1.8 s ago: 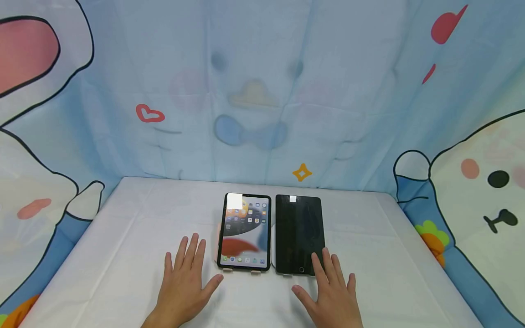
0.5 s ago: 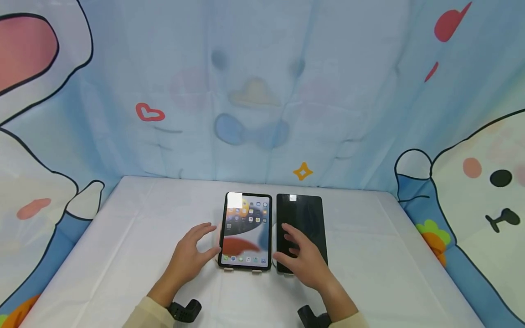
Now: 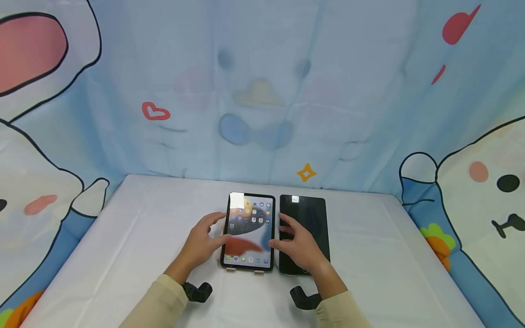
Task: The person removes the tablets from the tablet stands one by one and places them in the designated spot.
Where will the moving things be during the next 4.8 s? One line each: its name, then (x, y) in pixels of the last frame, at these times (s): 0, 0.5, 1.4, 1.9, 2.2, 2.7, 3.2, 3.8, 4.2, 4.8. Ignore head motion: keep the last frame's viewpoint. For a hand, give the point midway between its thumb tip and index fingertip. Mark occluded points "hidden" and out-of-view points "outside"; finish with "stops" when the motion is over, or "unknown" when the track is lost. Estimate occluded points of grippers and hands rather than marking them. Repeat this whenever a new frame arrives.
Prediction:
tablet with colorful home screen: (249, 231) (249, 231) (248, 231) (248, 232) (247, 231) (244, 231) (241, 230) (239, 229) (234, 230) (221, 234)
left hand: (244, 222) (247, 217) (250, 218) (249, 218) (246, 217) (243, 216) (239, 214) (236, 212) (231, 213) (218, 215)
right hand: (289, 225) (283, 218) (281, 216) (280, 216) (277, 217) (277, 214) (275, 212) (275, 212) (272, 212) (261, 214)

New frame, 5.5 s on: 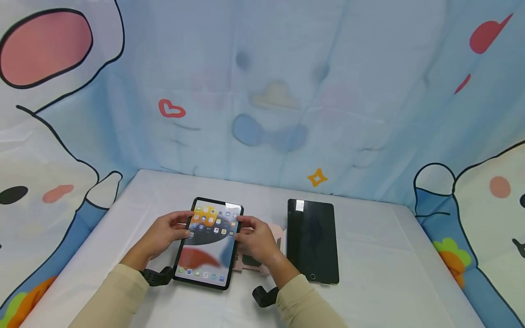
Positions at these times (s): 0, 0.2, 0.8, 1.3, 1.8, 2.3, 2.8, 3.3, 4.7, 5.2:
tablet with colorful home screen: (208, 242) (204, 244) (196, 247) (190, 249) (188, 253) (186, 258) (182, 260) stops
left hand: (209, 221) (205, 223) (197, 226) (191, 228) (189, 232) (188, 235) stops
right hand: (250, 224) (246, 226) (238, 228) (233, 230) (232, 235) (230, 238) (228, 239) (226, 241) (222, 237) (222, 237)

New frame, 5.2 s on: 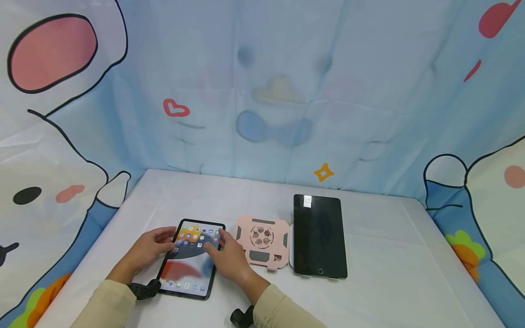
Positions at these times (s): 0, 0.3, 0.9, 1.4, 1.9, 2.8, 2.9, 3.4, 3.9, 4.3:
left hand: (194, 234) (194, 234) (201, 228) (223, 218) (253, 213) (290, 211) (293, 212) (301, 214) (309, 217) (314, 218)
right hand: (229, 233) (230, 234) (232, 232) (261, 224) (304, 226) (359, 226) (361, 226) (363, 228) (359, 231) (357, 231)

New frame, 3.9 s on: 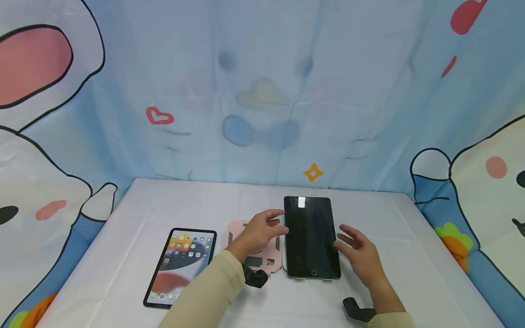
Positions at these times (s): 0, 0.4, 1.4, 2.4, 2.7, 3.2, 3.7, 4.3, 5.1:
black tablet with dark screen: (312, 237) (312, 237) (312, 236) (313, 236) (313, 236) (313, 235) (314, 235) (318, 240) (329, 251)
left hand: (300, 218) (305, 219) (307, 221) (308, 221) (310, 222) (311, 224) (311, 219) (313, 223) (322, 232)
right hand: (350, 229) (348, 229) (342, 227) (345, 224) (346, 222) (345, 221) (347, 221) (352, 224) (364, 233)

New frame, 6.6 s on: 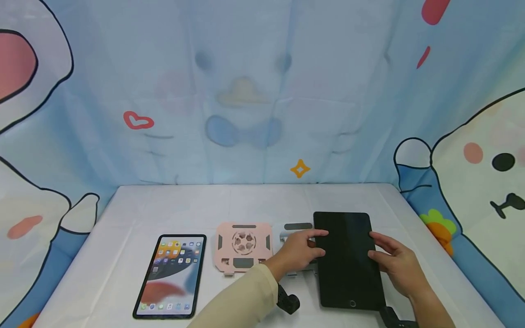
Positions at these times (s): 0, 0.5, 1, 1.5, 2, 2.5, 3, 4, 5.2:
black tablet with dark screen: (348, 260) (353, 264) (357, 267) (359, 268) (358, 269) (357, 269) (357, 270) (362, 270) (367, 273)
left hand: (339, 241) (345, 246) (347, 249) (349, 250) (350, 250) (349, 251) (347, 252) (351, 253) (353, 255)
right hand: (377, 238) (382, 242) (385, 245) (385, 244) (385, 246) (386, 247) (386, 247) (391, 247) (396, 249)

